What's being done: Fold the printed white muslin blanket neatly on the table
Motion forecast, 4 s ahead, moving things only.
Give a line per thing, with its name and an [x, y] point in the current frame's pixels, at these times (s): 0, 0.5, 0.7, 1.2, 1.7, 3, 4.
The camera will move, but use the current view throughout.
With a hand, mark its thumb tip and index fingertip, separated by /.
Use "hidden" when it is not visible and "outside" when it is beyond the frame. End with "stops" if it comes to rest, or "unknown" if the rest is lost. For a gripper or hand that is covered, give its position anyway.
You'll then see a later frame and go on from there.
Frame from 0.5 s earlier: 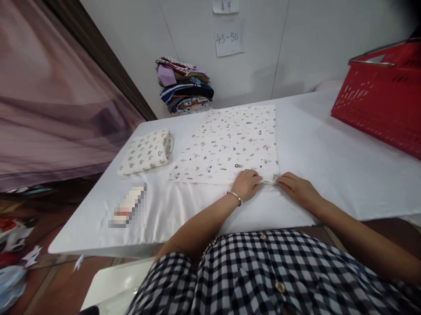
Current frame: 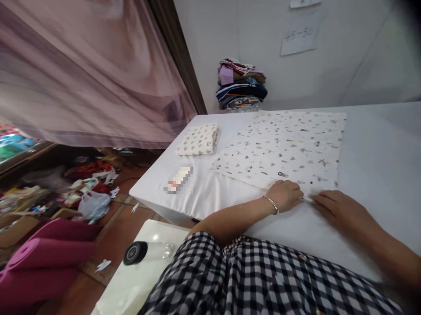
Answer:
left hand: [304, 201]/[301, 197] [245, 181]/[247, 179] [223, 173]/[224, 169] [213, 169]/[214, 167] [220, 174]/[223, 168] [227, 176]/[231, 171] [231, 175]/[233, 174]
right hand: [316, 206]/[311, 200] [316, 208]/[311, 203] [305, 205]/[301, 200] [293, 199]/[289, 196] [289, 197]/[287, 193] [285, 195]/[283, 194] [287, 191]/[285, 192]

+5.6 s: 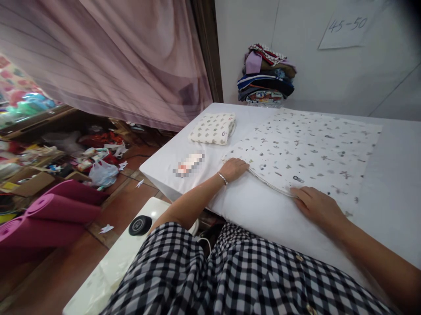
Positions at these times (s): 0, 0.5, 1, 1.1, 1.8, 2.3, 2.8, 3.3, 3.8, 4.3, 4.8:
left hand: [247, 168]/[248, 167] [246, 170]/[248, 173] [255, 173]/[256, 175] [254, 173]/[256, 174] [249, 171]/[251, 175] [248, 171]/[251, 174] [256, 181]/[259, 180] [269, 184]/[268, 187] [265, 185]/[266, 186] [265, 183]/[266, 183] [268, 184]/[265, 188]
right hand: [298, 198]/[291, 192] [297, 193]/[298, 195] [298, 196]/[298, 198] [297, 197]/[297, 199] unknown

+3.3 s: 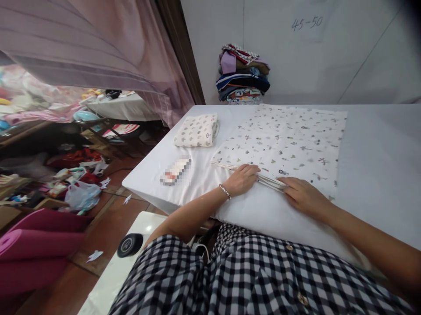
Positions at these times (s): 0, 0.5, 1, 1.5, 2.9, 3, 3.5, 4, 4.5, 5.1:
left hand: [257, 179]/[257, 182] [254, 181]/[255, 182] [253, 179]/[255, 179] [256, 179]/[254, 183] [231, 170]/[235, 167] [221, 169]/[226, 163] [212, 163]/[212, 160] [205, 161]/[208, 156] [204, 162]/[207, 160] [226, 157]/[223, 148]
right hand: [286, 192]/[284, 194] [286, 195]/[283, 195] [279, 186]/[272, 177] [279, 186]/[271, 181] [264, 182]/[258, 178] [265, 182]/[257, 177] [267, 183]/[256, 177] [263, 184]/[252, 180] [262, 185]/[249, 181] [273, 189]/[261, 180]

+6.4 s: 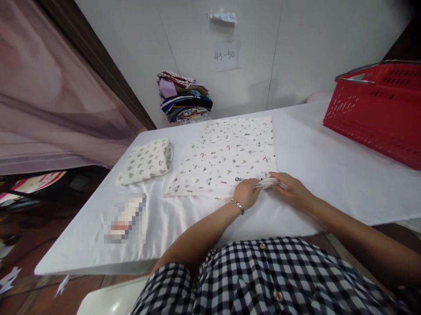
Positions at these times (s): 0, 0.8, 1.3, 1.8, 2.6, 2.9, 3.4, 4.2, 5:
left hand: [261, 188]/[261, 185] [266, 178]/[265, 180] [266, 177]/[265, 181] [264, 177]/[263, 182] [265, 178]/[265, 182] [267, 179]/[267, 183] [265, 176]/[264, 182] [267, 183]/[269, 185] [266, 177]/[264, 187]
right hand: [275, 186]/[268, 174] [270, 179]/[272, 172] [272, 179]/[272, 178] stops

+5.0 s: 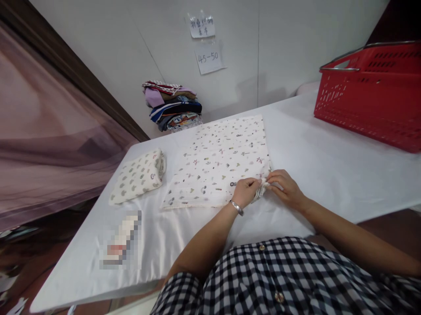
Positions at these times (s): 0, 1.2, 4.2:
white printed muslin blanket: [221, 161] [222, 161] [217, 96]
left hand: [260, 180]/[260, 190] [265, 189]/[267, 186] [142, 114]/[141, 110]

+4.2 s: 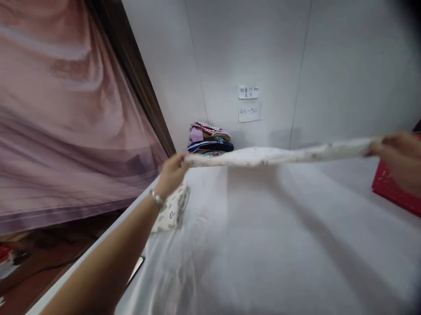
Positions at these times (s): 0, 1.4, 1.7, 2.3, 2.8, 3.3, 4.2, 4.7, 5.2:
white printed muslin blanket: [263, 157] [263, 231] [264, 230] [265, 226] stops
left hand: [191, 162]/[192, 157] [181, 292]/[193, 289] [210, 266]/[216, 254] [227, 252]/[224, 233] [227, 239]/[227, 227] [264, 210]/[257, 199] unknown

